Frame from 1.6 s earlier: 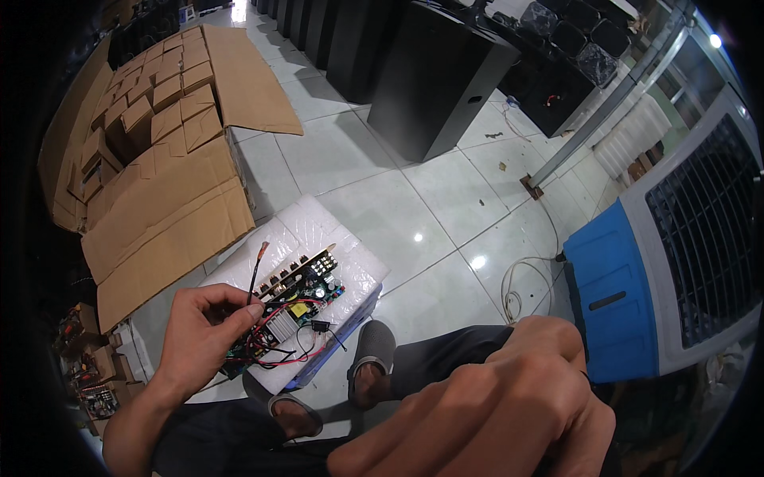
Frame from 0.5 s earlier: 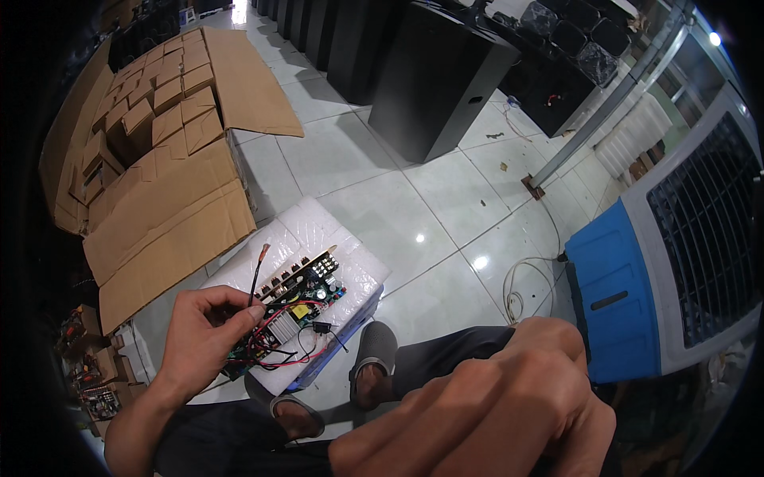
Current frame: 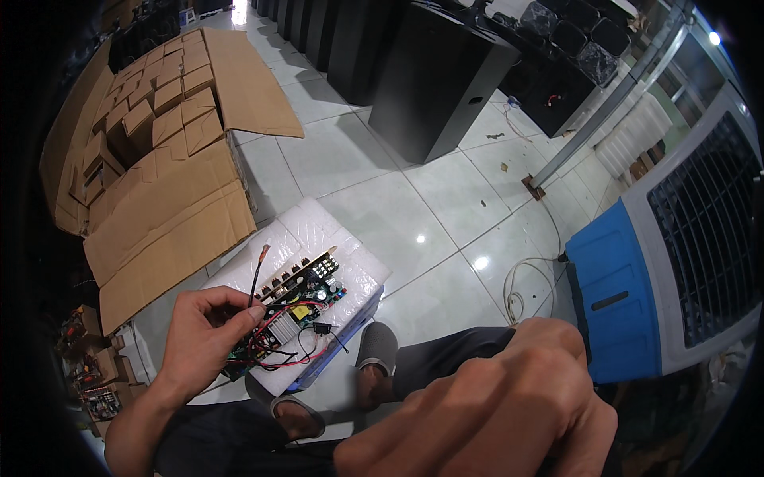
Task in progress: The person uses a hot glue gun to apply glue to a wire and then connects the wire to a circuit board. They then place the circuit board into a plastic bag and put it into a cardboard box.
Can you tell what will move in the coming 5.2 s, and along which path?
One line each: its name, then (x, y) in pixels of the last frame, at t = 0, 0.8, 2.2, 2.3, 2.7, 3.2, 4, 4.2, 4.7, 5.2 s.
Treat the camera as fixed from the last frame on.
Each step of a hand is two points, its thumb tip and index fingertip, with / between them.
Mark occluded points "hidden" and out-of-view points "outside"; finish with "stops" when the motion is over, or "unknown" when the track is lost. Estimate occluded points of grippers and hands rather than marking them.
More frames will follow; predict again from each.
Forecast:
black cable with white connector: (255, 280) (260, 275) (289, 294) (291, 294) (289, 293) (290, 294) (269, 276) (274, 277) (280, 278) (277, 283)
left hand: (258, 311)/(262, 313) (264, 311)/(266, 314) (283, 330)/(282, 328) unknown
right hand: outside (376, 230)/(340, 251) (308, 252)/(309, 264) (309, 253)/(311, 265) (307, 260)/(313, 269) (308, 263)/(314, 271) (314, 251)/(318, 262) (310, 256)/(312, 259) (306, 258)/(303, 258) (307, 259)/(302, 259)

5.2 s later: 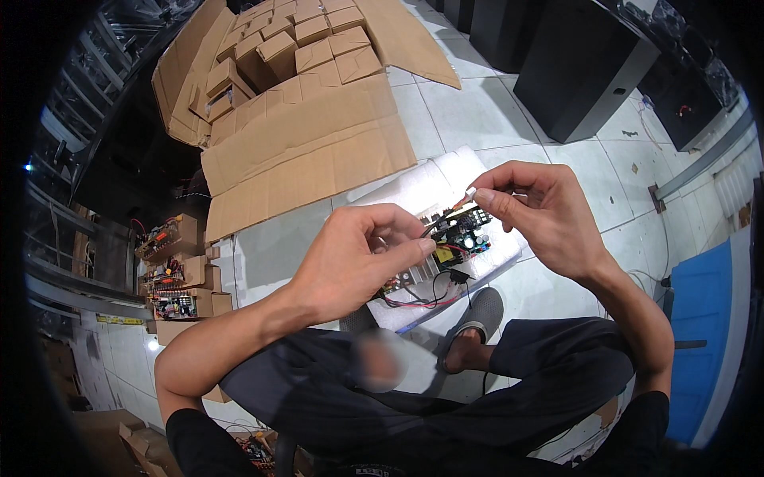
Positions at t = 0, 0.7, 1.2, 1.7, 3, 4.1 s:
black cable with white connector: (441, 218) (442, 213) (443, 220) (448, 224) (428, 213) (449, 232)
left hand: (424, 250)/(419, 246) (421, 243)/(421, 250) (425, 249)/(423, 255) (426, 252)/(426, 263) (436, 254)/(415, 258) (443, 270)/(421, 274)

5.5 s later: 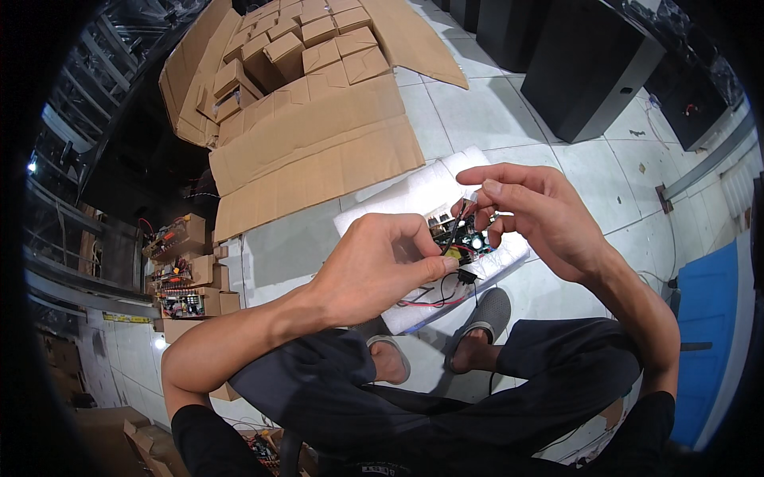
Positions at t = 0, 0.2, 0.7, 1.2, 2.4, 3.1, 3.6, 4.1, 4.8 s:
black cable with white connector: (455, 230) (456, 229) (461, 232) (461, 236) (462, 240) (465, 244) (463, 246) (461, 240) (469, 244)
right hand: (485, 191)/(462, 186) (480, 207)/(461, 181) (470, 232)/(452, 177) (469, 240)/(452, 182) (470, 249)/(453, 182) (475, 246)/(455, 178) (474, 254)/(452, 185) (474, 249)/(453, 183) (477, 249)/(458, 188)

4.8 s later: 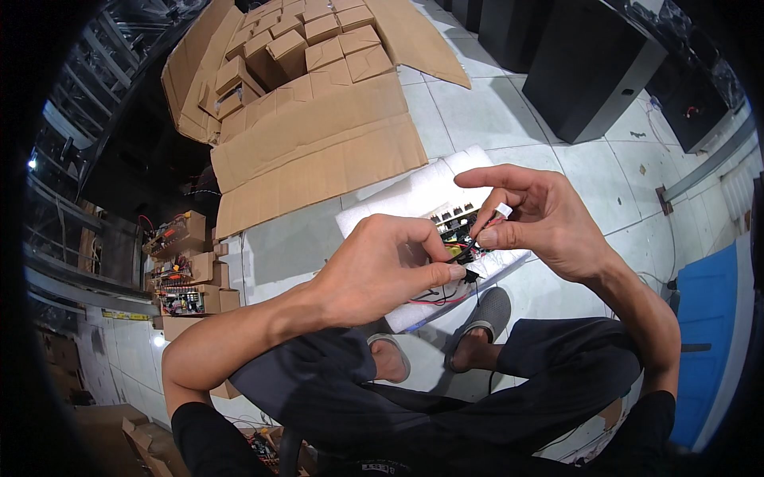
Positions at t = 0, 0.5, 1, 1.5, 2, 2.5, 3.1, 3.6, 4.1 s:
black cable with white connector: (472, 242) (468, 233) (471, 238) (468, 224) (456, 225) (460, 230) (449, 214) stops
left hand: (454, 274)/(440, 276) (453, 270)/(437, 274) (454, 281)/(443, 274) (452, 271)/(450, 265) (450, 269)/(438, 266) (449, 270)/(434, 271) (445, 257)/(433, 260) (444, 252)/(438, 254) (439, 250)/(433, 251)
right hand: (480, 247)/(460, 186) (478, 243)/(459, 180) (479, 240)/(458, 185) (477, 234)/(459, 187) (474, 263)/(464, 235) (499, 194)/(484, 180) (473, 238)/(463, 229) (480, 228)/(470, 224) (495, 231)/(486, 222)

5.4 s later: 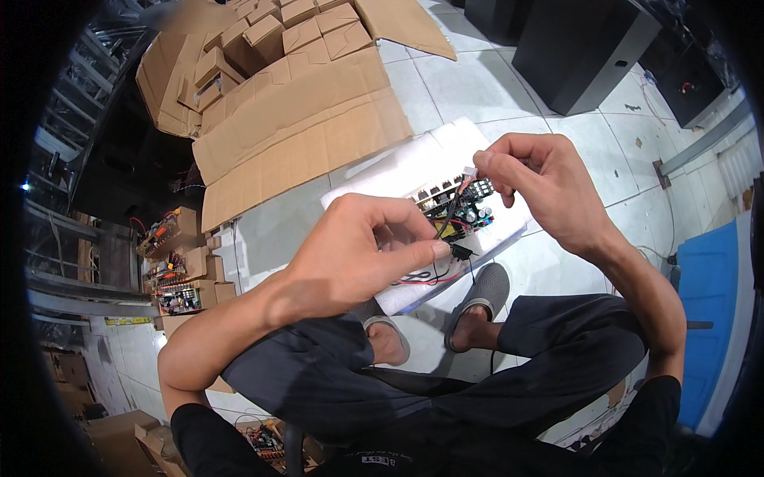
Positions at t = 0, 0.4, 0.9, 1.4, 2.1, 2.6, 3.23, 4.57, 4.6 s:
black cable with white connector: (450, 211) (459, 226) (459, 213) (459, 214) (454, 213) (456, 214) (454, 215) (407, 195) (404, 196)
amplifier circuit board: (437, 225) (437, 225) (437, 225) (437, 225) (437, 225) (437, 225) (437, 225) (421, 234) (418, 236)
left hand: (437, 253)/(428, 252) (444, 275)/(432, 269) (450, 237)/(452, 233) (450, 236)/(450, 231) (452, 229)/(451, 231) (452, 232)/(451, 227) (452, 233)/(451, 231) (403, 224)/(383, 218) (400, 226)/(379, 222)
right hand: (479, 164)/(479, 184) (483, 176)/(479, 190) (480, 186)/(476, 196) (474, 195)/(472, 202) (470, 199)/(470, 208) (472, 197)/(472, 207) (471, 199)/(471, 208) (505, 140)/(494, 158) (505, 140)/(494, 158)

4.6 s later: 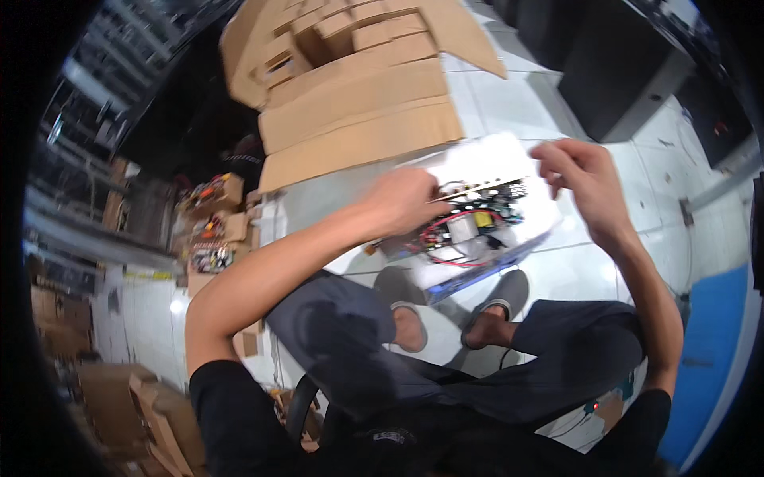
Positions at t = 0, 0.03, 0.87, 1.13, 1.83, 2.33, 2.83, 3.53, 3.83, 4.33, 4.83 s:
amplifier circuit board: (457, 222) (455, 223) (461, 188) (344, 118) (168, 284) (193, 287) (205, 291) (212, 285) (217, 286) (221, 280) (221, 280)
left hand: (443, 211)/(425, 204) (440, 213)/(421, 208) (471, 164)/(464, 152) (307, 93)/(296, 97) (159, 276)/(154, 286) (179, 277)/(175, 290) (191, 279)/(186, 293) (193, 284)/(192, 293) (200, 282)/(195, 295) (183, 262)/(168, 282) (249, 130)/(235, 113)
right hand: (538, 147)/(528, 162) (538, 147)/(527, 162) (607, 102)/(592, 105) (614, 106)/(597, 107) (568, 119)/(559, 124) (558, 125)/(549, 132) (556, 131)/(549, 139) (548, 133)/(549, 149) (544, 132)/(546, 149) (543, 140)/(540, 149) (556, 133)/(544, 146)

